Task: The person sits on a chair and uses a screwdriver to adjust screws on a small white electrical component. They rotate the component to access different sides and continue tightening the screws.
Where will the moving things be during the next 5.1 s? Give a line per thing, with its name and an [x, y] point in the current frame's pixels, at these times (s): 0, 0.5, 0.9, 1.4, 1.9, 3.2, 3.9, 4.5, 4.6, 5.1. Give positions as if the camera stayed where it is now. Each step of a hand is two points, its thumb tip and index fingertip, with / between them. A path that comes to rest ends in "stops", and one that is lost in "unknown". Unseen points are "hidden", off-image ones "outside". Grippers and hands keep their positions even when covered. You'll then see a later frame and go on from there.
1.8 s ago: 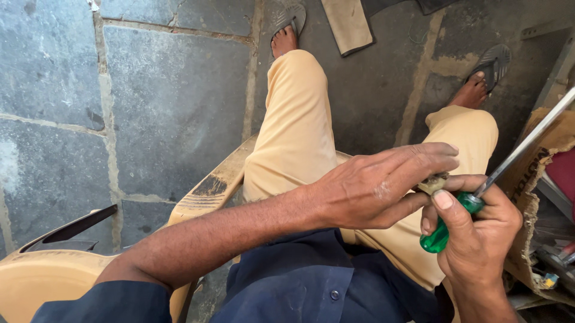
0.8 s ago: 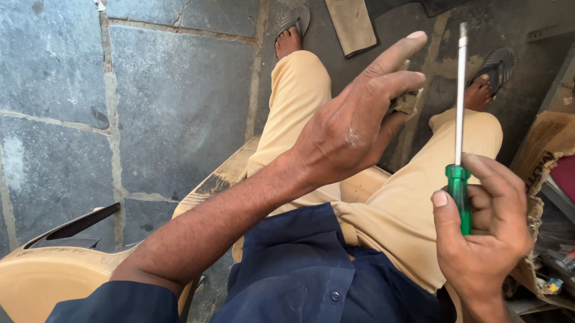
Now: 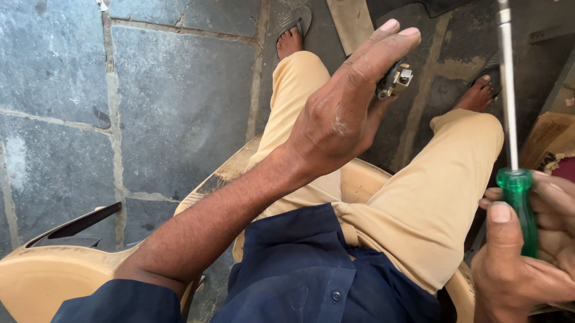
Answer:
green-handled screwdriver: [511, 135] [494, 133] [494, 132] [493, 121] [513, 188] [473, 164] [518, 185] [475, 170] [505, 194] [492, 167]
small off-white electrical component: [395, 80] [394, 76] [387, 81] [392, 91] [422, 156] [420, 179] [441, 157] [422, 107] [422, 104] [424, 102]
left hand: [389, 92]/[396, 53] [411, 102]/[398, 47] [410, 105]/[394, 56] [382, 102]/[398, 75] [412, 165]/[444, 115] [405, 189]/[451, 107] [437, 182]/[458, 131] [400, 100]/[421, 82] [400, 101]/[420, 78] [401, 97]/[417, 76]
right hand: [504, 211]/[534, 196] [493, 203]/[524, 193] [498, 197]/[522, 186] [514, 188]/[507, 164] [461, 197]/[478, 181] [415, 198]/[440, 175] [459, 192]/[481, 175] [450, 195]/[482, 168] [469, 204]/[513, 174] [455, 202]/[486, 168]

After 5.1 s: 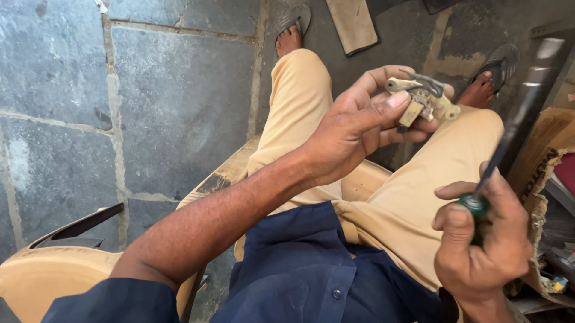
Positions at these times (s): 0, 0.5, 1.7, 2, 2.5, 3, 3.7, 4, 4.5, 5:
green-handled screwdriver: [492, 166] [511, 206] [489, 171] [495, 174] [431, 149] [417, 148] [424, 152] [425, 153] [396, 162] [408, 157]
small off-white electrical component: [422, 100] [427, 159] [422, 163] [388, 102] [383, 74] [380, 46] [379, 54] [376, 55] [392, 74] [361, 67]
left hand: [398, 96]/[415, 74] [430, 143]/[439, 122] [421, 133]/[428, 134] [373, 66]/[403, 80] [378, 66]/[394, 42] [395, 68]/[388, 21] [391, 69]/[389, 38] [390, 71]/[387, 44] [376, 57]/[390, 60] [345, 28]/[370, 44]
right hand: [454, 202]/[486, 167] [440, 195]/[466, 188] [433, 191]/[464, 167] [461, 187]/[474, 150] [422, 191]/[441, 155] [423, 197]/[432, 161] [433, 201]/[437, 166] [437, 202]/[438, 169] [418, 212]/[418, 180] [420, 204]/[427, 169]

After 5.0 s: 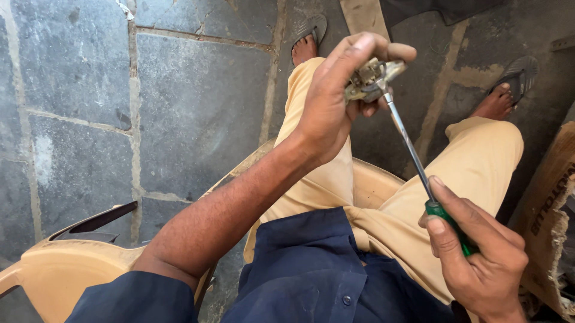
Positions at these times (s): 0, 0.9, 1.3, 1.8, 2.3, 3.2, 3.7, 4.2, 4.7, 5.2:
green-handled screwdriver: [419, 168] [417, 166] [415, 164] [514, 171] [513, 176] [410, 169] [409, 167] [411, 166] [408, 171] [409, 171]
small off-white electrical component: [373, 79] [381, 86] [381, 85] [423, 139] [427, 154] [345, 62] [347, 61] [350, 61] [354, 71] [354, 73]
left hand: [359, 42]/[383, 57] [378, 58]/[386, 74] [371, 56]/[385, 69] [424, 113]/[453, 104] [427, 130]/[446, 124] [314, 18]/[356, 34] [312, 21]/[356, 31] [313, 23]/[360, 33] [323, 33]/[363, 48] [325, 34]/[366, 48]
right hand: [430, 216]/[438, 181] [427, 217]/[434, 182] [425, 213]/[436, 179] [478, 209]/[493, 191] [462, 200]/[483, 179] [413, 212]/[425, 174] stops

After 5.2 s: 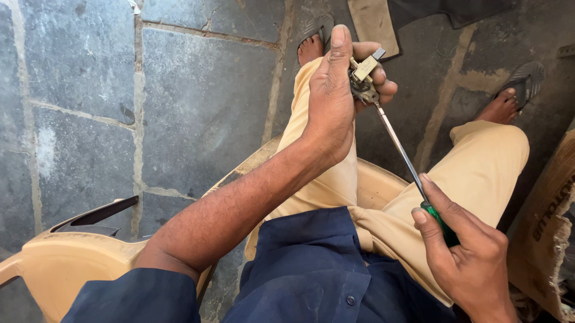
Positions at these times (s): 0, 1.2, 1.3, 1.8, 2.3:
green-handled screwdriver: [414, 175] [433, 176] [434, 176] [489, 161] [504, 175]
small off-white electrical component: [364, 77] [383, 56] [383, 57] [386, 62] [382, 59]
left hand: [337, 38]/[376, 53] [373, 39]/[390, 24] [377, 40]/[387, 28] [362, 37]/[394, 49] [350, 30]/[399, 32]
right hand: [417, 213]/[426, 178] [445, 204]/[425, 183] [450, 203]/[426, 183] [467, 202]/[470, 171] [467, 215]/[496, 181]

